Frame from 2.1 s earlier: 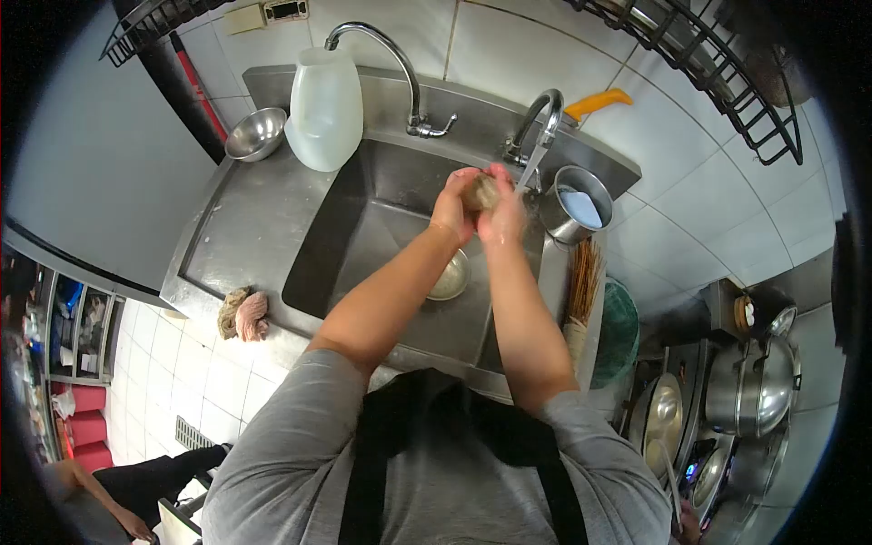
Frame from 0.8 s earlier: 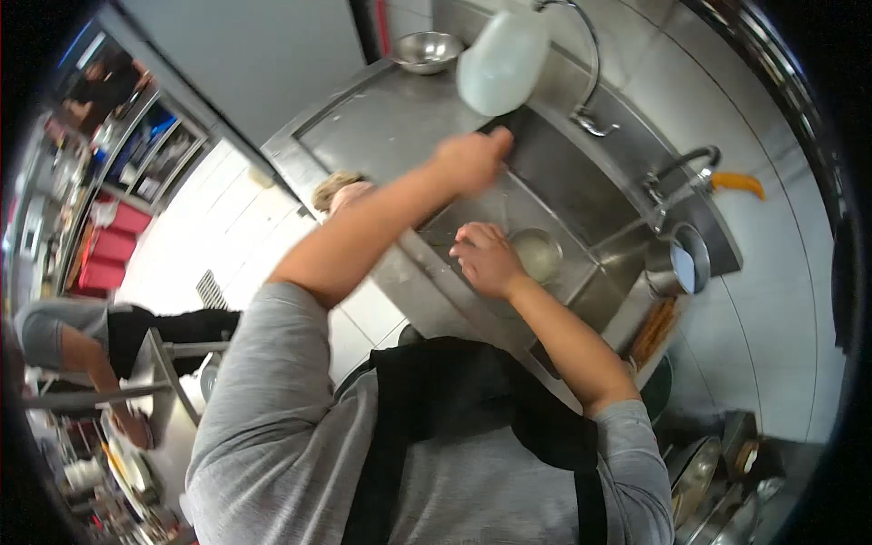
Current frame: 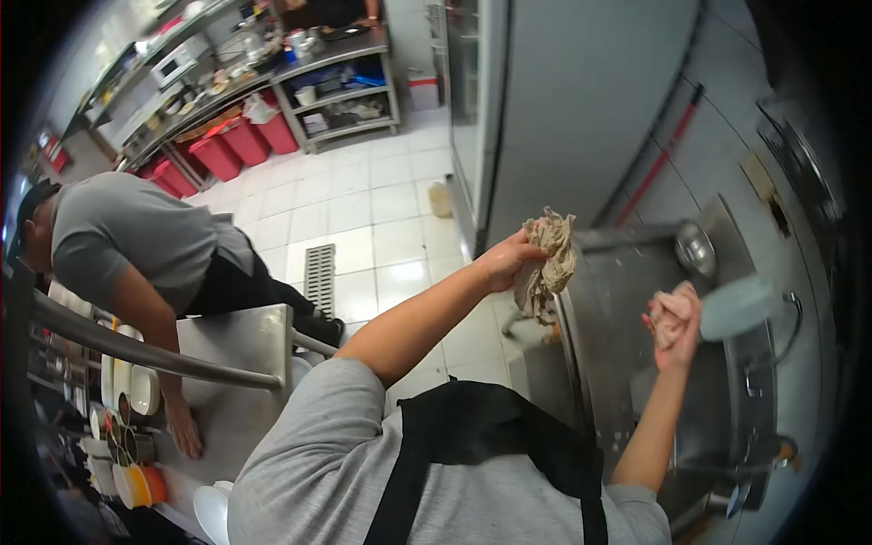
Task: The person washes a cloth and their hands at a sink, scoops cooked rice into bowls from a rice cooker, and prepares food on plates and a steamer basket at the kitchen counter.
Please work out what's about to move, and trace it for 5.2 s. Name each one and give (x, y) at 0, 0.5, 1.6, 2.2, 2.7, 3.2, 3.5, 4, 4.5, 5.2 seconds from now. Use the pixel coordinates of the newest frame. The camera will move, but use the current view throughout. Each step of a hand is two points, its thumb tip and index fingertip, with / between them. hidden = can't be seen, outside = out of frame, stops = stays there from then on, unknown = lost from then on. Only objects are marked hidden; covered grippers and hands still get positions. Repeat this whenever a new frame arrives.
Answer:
beige cloth: (535, 293) (378, 236) (282, 95) (272, 72) (282, 66) stops
olive-brown rag: (550, 245) (389, 209) (297, 78) (270, 60) hidden hidden hidden hidden hidden hidden
pink cloth: (669, 316) (481, 187) (298, 102) (269, 84) (293, 62) (291, 60) stops
left hand: (547, 248)/(554, 234) (388, 202)/(387, 201) (271, 83)/(269, 83) (257, 86)/(253, 87) (238, 126)/(233, 130) (211, 131)/(207, 133) (203, 100)/(199, 100) (216, 82)/(215, 81) (208, 141)/(206, 145) (210, 100)/(208, 102)
right hand: (695, 302)/(684, 286) (465, 168)/(459, 174) (298, 79)/(296, 78) (266, 65)/(269, 64) (280, 64)/(283, 58) (278, 67)/(279, 62) (275, 63)/(276, 57) (286, 56)/(289, 52) (303, 9)/(307, 7) (269, 94)/(270, 95)

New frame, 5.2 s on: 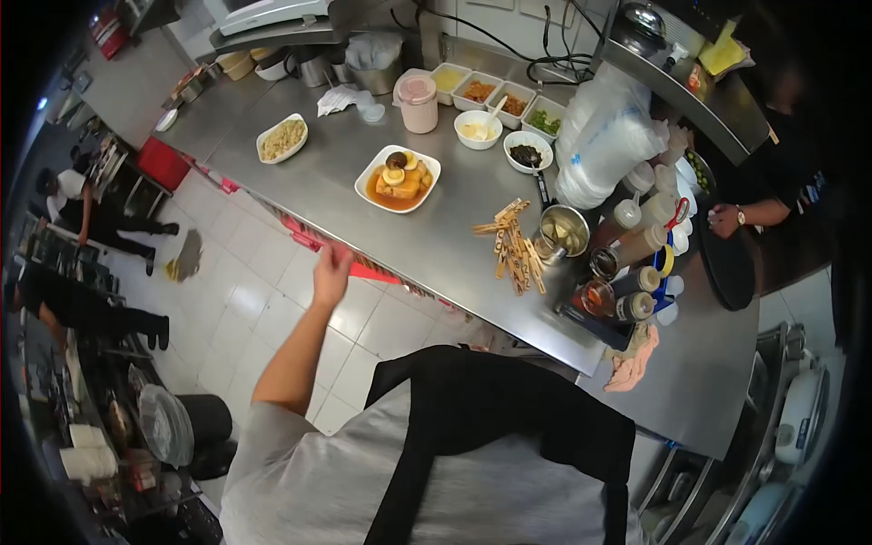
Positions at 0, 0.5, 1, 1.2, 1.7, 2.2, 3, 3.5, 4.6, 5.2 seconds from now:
beige cloth: (631, 340) (631, 340) (631, 340) (631, 339) (702, 307) (435, 198) (424, 214) (424, 214) (434, 188) (434, 188)
square white dish of food with egg and sauce: (398, 178) (398, 178) (400, 176) (399, 178) (385, 183) (365, 182) (364, 183) (365, 181) (365, 211) (540, 420)
left hand: (347, 252)/(341, 247) (347, 194)/(348, 187) (398, 203)/(388, 200) (401, 204)/(394, 198) (367, 210)/(364, 199) (332, 201)/(333, 187) (331, 200)/(335, 185) (333, 201)/(333, 185) (330, 235)/(336, 208) (493, 438)/(510, 395)
right hand: (535, 375)/(534, 370) (605, 410)/(604, 411) (657, 375)/(661, 374) (626, 359)/(634, 353) (728, 298)/(728, 275) (427, 162)/(435, 155) (403, 179)/(388, 177) (409, 186)/(400, 184) (409, 220)/(433, 188) (546, 463)/(565, 438)

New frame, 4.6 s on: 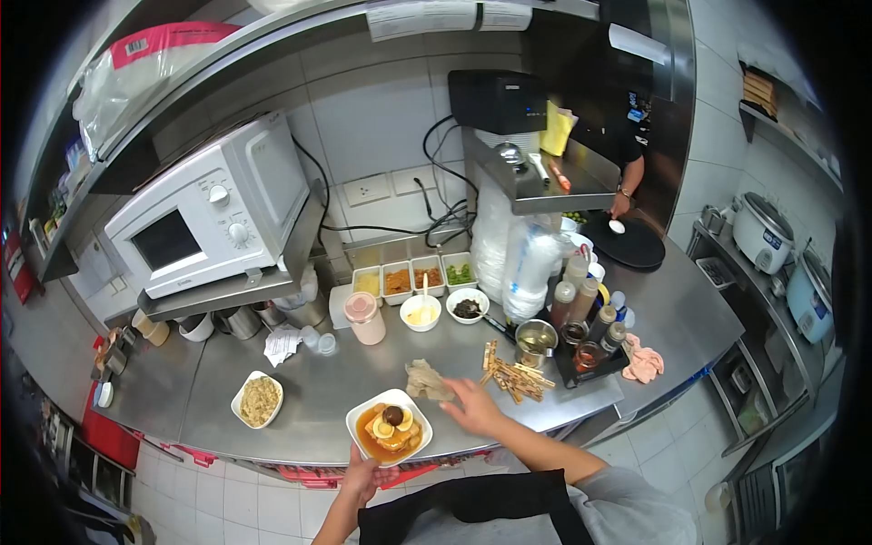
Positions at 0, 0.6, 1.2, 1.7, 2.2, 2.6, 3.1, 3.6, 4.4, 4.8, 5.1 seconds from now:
square white dish of food with egg and sauce: (390, 426) (623, 442) (704, 351) (681, 307) stops
small white bowl: hidden hidden hidden hidden hidden hidden (580, 239) (716, 238) (715, 294) (724, 270) (746, 279)
small white bowl: hidden hidden hidden hidden hidden hidden hidden (720, 246) (713, 293) stops
left hand: (380, 460)/(365, 438) (615, 476)/(596, 451) (563, 504)/(560, 490) (669, 384)/(661, 381) (650, 450)/(645, 454) (664, 296)/(662, 289) (584, 233)/(576, 232) (719, 253)/(716, 247) (708, 283)/(707, 280) (724, 275)/(720, 273) (745, 282)/(741, 281)
right hand: (445, 408)/(445, 376) (653, 456)/(648, 435) (718, 369)/(715, 361) (700, 317)/(698, 315) (718, 394)/(715, 399) (722, 404)/(719, 406) (725, 397)/(723, 393) (749, 308)/(745, 306) (747, 306)/(739, 302) (745, 281)/(741, 260) (756, 266)/(751, 263)

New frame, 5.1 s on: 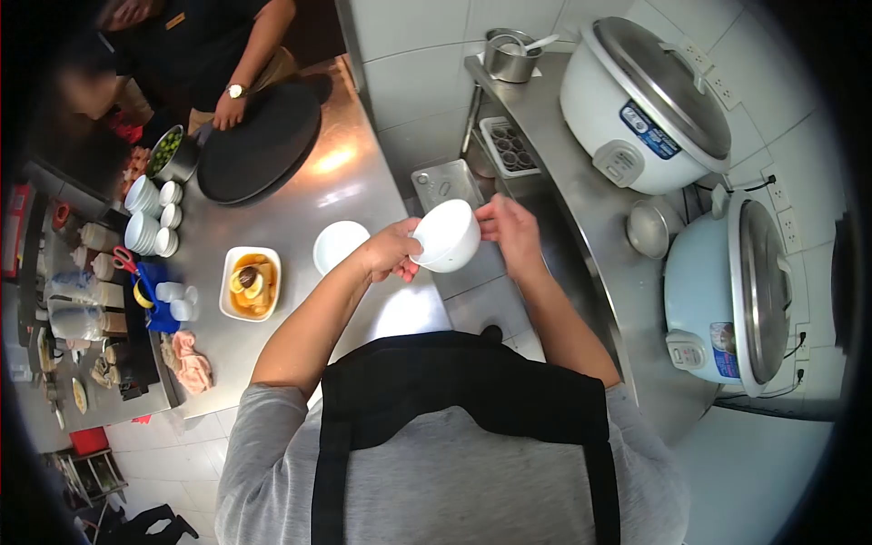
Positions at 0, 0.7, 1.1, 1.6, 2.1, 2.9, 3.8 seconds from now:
small white bowl: (447, 236) (567, 216) (569, 196) (544, 179) (569, 116) (529, 96) (486, 91)
left hand: (421, 251)/(433, 236) (554, 238)/(555, 230) (552, 221)/(549, 208) (537, 201)/(529, 187) (555, 127)/(546, 120) (521, 103)/(535, 104) (476, 84)/(479, 97)
right hand: (479, 215)/(487, 192) (611, 216)/(612, 203) (591, 219)/(598, 204) (586, 212)/(590, 194) (587, 145)/(602, 104) (549, 159)/(537, 133) (628, 64)/(631, 43)

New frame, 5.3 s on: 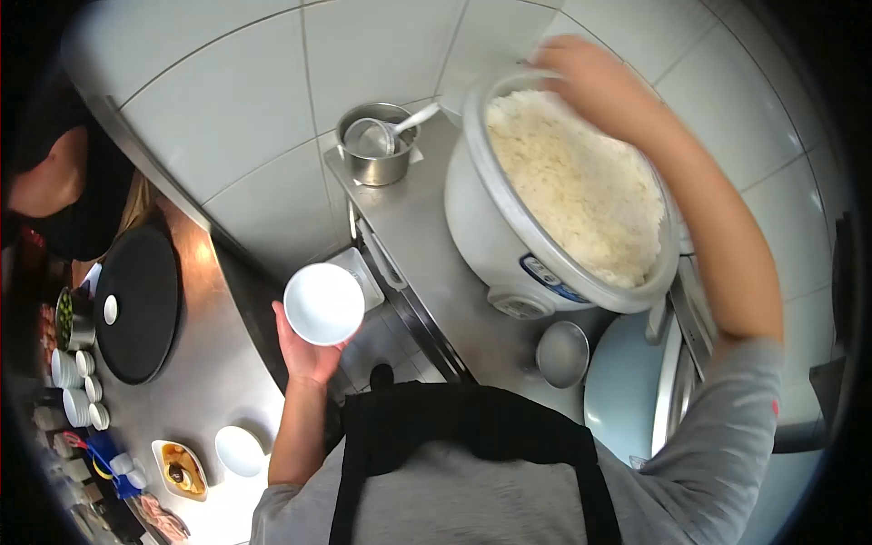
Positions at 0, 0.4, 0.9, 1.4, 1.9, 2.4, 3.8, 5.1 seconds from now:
small white bowl: (323, 304) (276, 375) (265, 357) (269, 372) (305, 271) (338, 299) (373, 269) (604, 115)
white plastic rice paddle: (402, 127) (393, 126) (366, 106) (397, 123) (531, 43) (585, 156) (594, 228) (647, 99)
left hand: (272, 304)/(313, 280) (231, 381)/(260, 354) (221, 363)/(250, 332) (222, 380)/(251, 351) (247, 283)/(288, 252) (278, 301)/(322, 273) (297, 257)/(356, 233) (583, 60)/(606, 88)
right hand: (554, 86)/(541, 67) (408, 122)/(407, 116) (399, 81)/(392, 76) (415, 95)/(417, 94) (600, 41)/(590, 44) (614, 154)/(619, 154) (592, 207)/(604, 206) (677, 119)/(680, 132)

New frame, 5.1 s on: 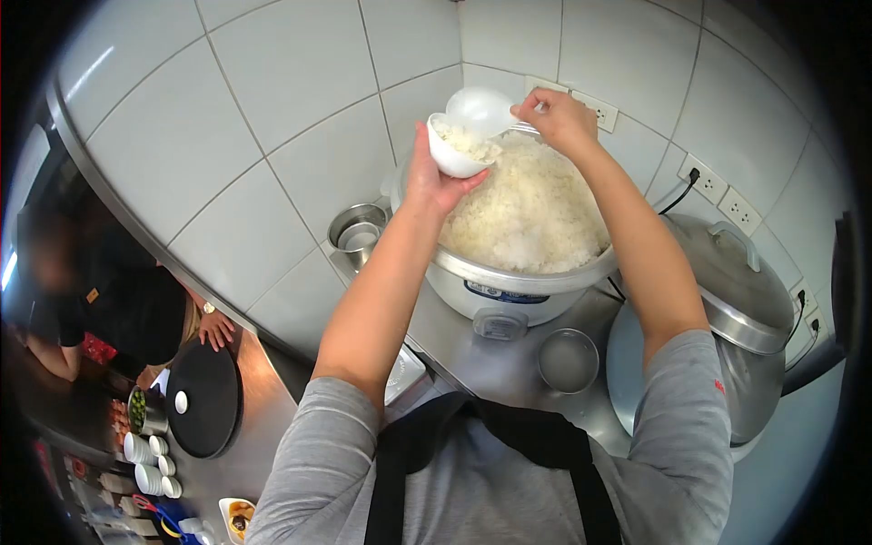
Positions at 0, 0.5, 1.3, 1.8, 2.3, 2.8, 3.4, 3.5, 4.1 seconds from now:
small white bowl: (461, 147) (436, 133) (378, 168) (433, 154) (450, 144) (431, 141) (389, 215) (372, 238) (293, 450)
white plastic rice paddle: (484, 112) (482, 137) (484, 129) (485, 125) (471, 134) (464, 136) (408, 202) (386, 214) (283, 478)
left hand: (416, 122)/(457, 125) (402, 116)/(423, 110) (338, 152)/(371, 152) (395, 135)/(431, 133) (410, 127)/(451, 123) (385, 137)/(421, 117) (348, 211)/(400, 187) (329, 236)/(382, 208) (263, 457)/(286, 432)
right hand: (515, 108)/(533, 115) (498, 171)/(500, 160) (504, 230)/(502, 234) (532, 144)/(524, 141) (518, 155)/(502, 141) (486, 183)/(482, 160) (494, 219)/(464, 206) (483, 232)/(450, 219) (336, 454)/(304, 465)

